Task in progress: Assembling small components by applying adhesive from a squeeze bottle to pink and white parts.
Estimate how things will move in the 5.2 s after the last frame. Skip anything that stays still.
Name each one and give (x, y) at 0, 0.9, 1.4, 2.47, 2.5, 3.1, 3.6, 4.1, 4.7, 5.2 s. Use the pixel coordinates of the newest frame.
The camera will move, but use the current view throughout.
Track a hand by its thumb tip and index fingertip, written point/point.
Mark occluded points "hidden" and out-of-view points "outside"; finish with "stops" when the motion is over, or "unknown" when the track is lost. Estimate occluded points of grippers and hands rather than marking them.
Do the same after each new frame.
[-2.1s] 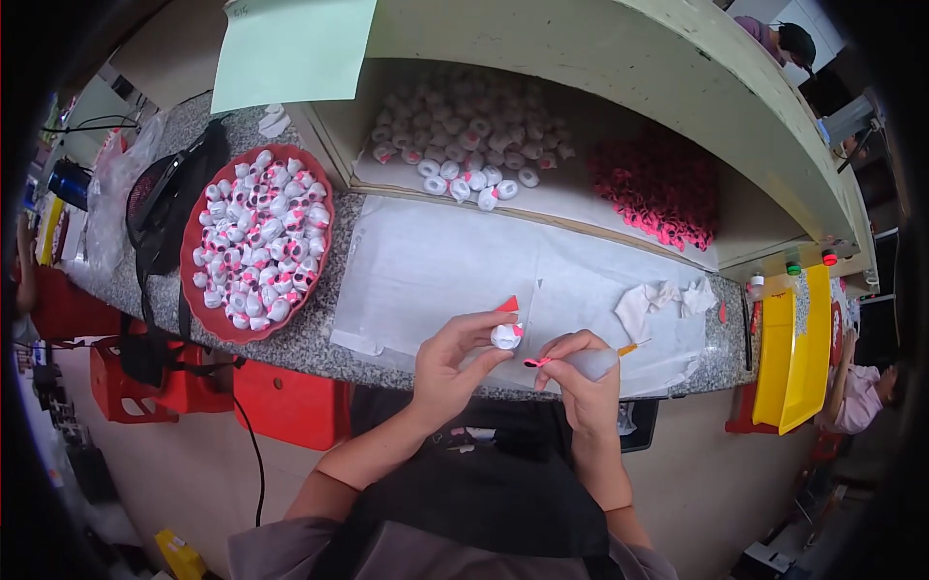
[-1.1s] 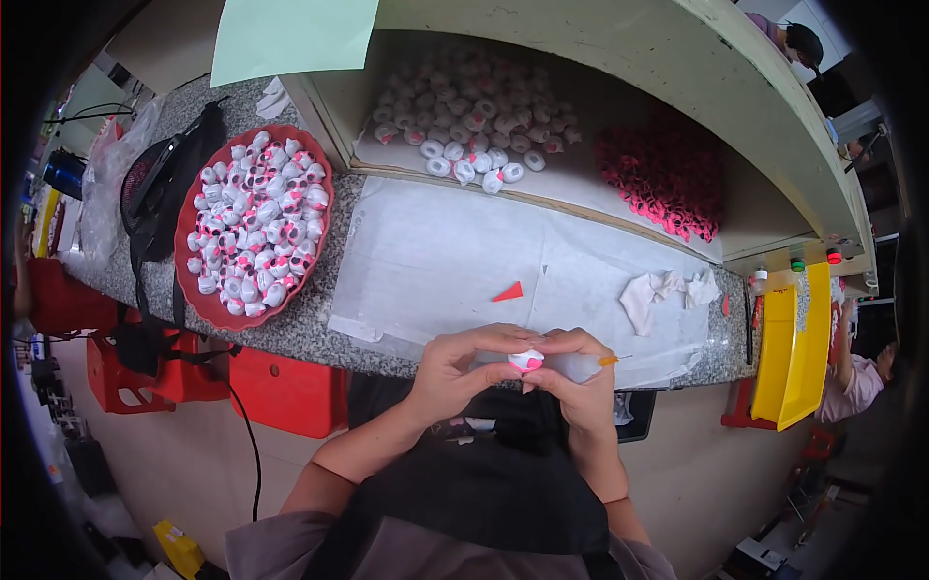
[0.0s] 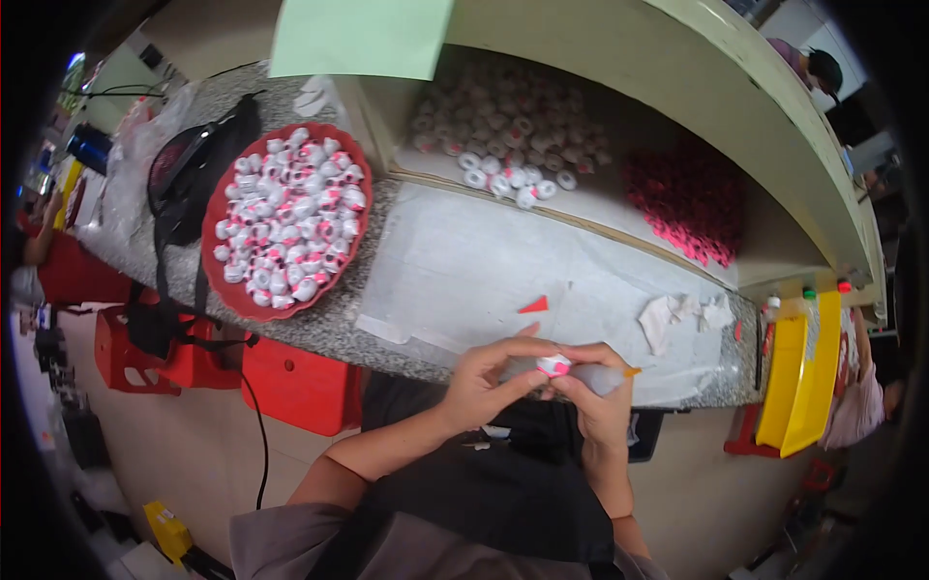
translucent glue bottle with orange nozzle: (599, 377) (569, 380) (663, 393) hidden hidden hidden (673, 408) (678, 372) (660, 371) (645, 359)
white toy head with pink bow: (553, 364) (520, 373) hidden hidden hidden hidden hidden hidden hidden hidden
tiny pink sunglasses: (555, 373) (526, 380) hidden hidden hidden hidden hidden hidden hidden hidden
crumpled white tissue: (687, 307) (687, 307) (687, 307) (701, 332) (700, 332) (716, 347) (717, 320) (697, 321) stops
white toy head with pink bow: hidden hidden hidden hidden hidden hidden hidden hidden (621, 217) (556, 325)
left hand: (542, 385)/(553, 357) (510, 391)/(514, 364) (433, 250)/(442, 222) (692, 343)/(691, 345) (692, 343)/(691, 345) (713, 345)/(715, 346) (712, 315)/(711, 312) (614, 183)/(613, 178) (620, 217)/(628, 209) (546, 338)/(557, 309)
right hand: (556, 385)/(565, 357) (523, 392)/(537, 357) (665, 384)/(669, 371) (689, 361)/(676, 359) (688, 360)/(675, 359) (698, 370)/(686, 371) (688, 387)/(672, 387) (674, 374)/(684, 360) (658, 380)/(675, 352) (651, 368)/(661, 346)

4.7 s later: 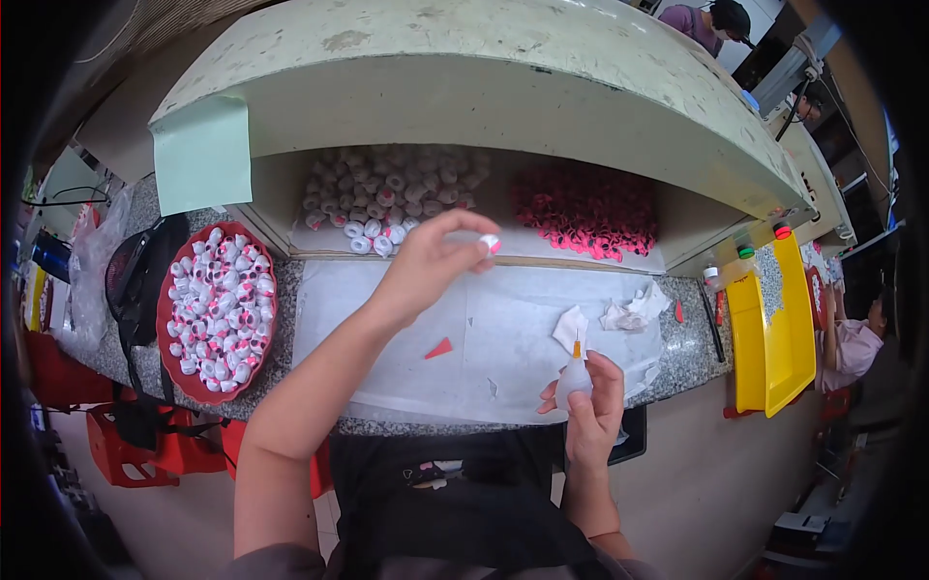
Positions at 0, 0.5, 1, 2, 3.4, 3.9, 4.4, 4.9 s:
translucent glue bottle with orange nozzle: (573, 381) (540, 377) (525, 428) (501, 440) stops
white toy head with pink bow: (489, 245) (445, 366) (439, 374) (433, 378) (437, 379) stops
left hand: (487, 246)/(495, 235) (437, 380)/(444, 350) (438, 391)/(441, 359) (434, 399)/(432, 356) (440, 400)/(432, 360) (443, 402)/(437, 364) (447, 399)/(444, 367) (447, 399)/(444, 369)
right hand: (572, 391)/(587, 358) (545, 386)/(557, 360) (510, 446)/(555, 413) (469, 456)/(512, 434) (470, 452)/(510, 432) (473, 450)/(517, 430) (471, 447)/(514, 427) (472, 448)/(508, 426)

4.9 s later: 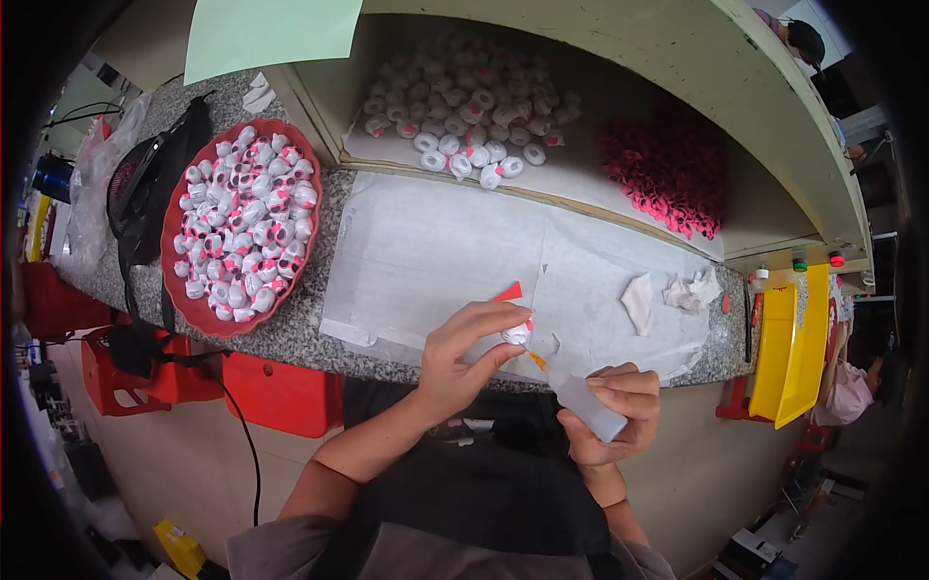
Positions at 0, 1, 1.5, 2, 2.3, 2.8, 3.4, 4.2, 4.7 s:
translucent glue bottle with orange nozzle: (586, 405) (626, 191) (637, 205) (643, 311) (593, 348) (582, 351) (574, 364) (575, 361) (574, 352)
white toy head with pink bow: (517, 331) (478, 293) (503, 304) (511, 306) (515, 322) (517, 334) (524, 360) (523, 351) (523, 345)
tiny pink sunglasses: hidden hidden (614, 193) (585, 304) (527, 349) (521, 345) (526, 370) (525, 359) (524, 356)
left hand: (515, 352)/(522, 318) (481, 317)/(471, 275) (507, 328)/(502, 285) (512, 329)/(511, 288) (507, 340)/(512, 306) (514, 355)/(520, 323) (512, 372)/(525, 351) (509, 366)/(524, 338) (512, 364)/(525, 334)
right hand: (546, 414)/(600, 396) (622, 199)/(627, 182) (620, 207)/(621, 194) (595, 304)/(604, 299) (541, 351)/(549, 343) (534, 351)/(544, 340) (523, 377)/(536, 350) (527, 366)/(534, 338) (524, 364)/(534, 334)

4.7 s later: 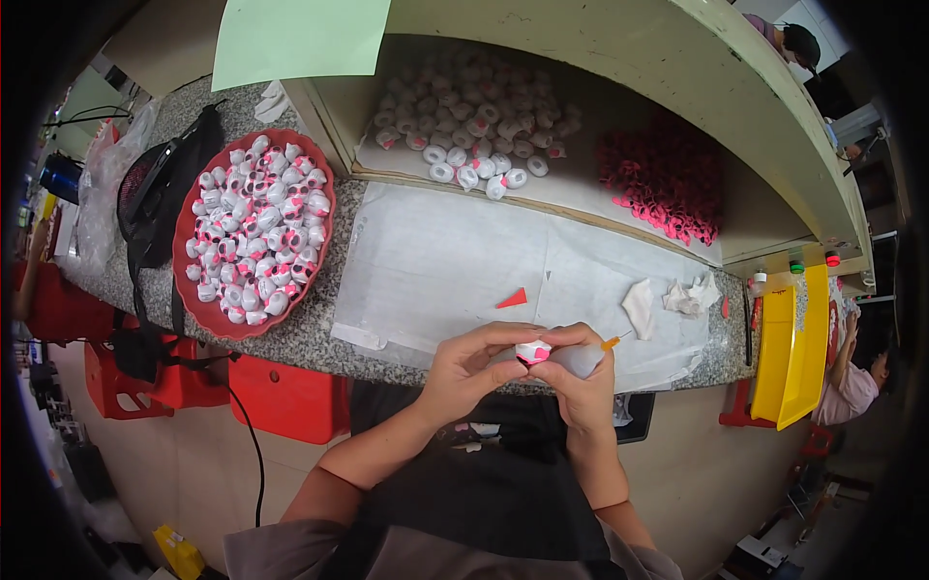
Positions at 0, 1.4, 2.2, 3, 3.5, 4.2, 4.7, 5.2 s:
translucent glue bottle with orange nozzle: (581, 358) (631, 361) (632, 357) (657, 410) (626, 424) (623, 423) (627, 427) (617, 424)
white toy head with pink bow: hidden hidden (573, 313) (557, 343) (560, 348) (558, 350) stops
left hand: (523, 368)/(536, 340) (596, 107)/(599, 91) (565, 319)/(582, 298) (549, 362)/(556, 322) (552, 366)/(556, 328) (551, 367)/(555, 331) (551, 368)/(556, 332) (553, 376)/(565, 343)
right hand: (534, 369)/(543, 341) (618, 372)/(632, 347) (636, 374)/(640, 323) (642, 424)/(673, 400) (598, 448)/(644, 422) (591, 443)/(641, 423) (583, 438)/(645, 423) (584, 443)/(636, 420)

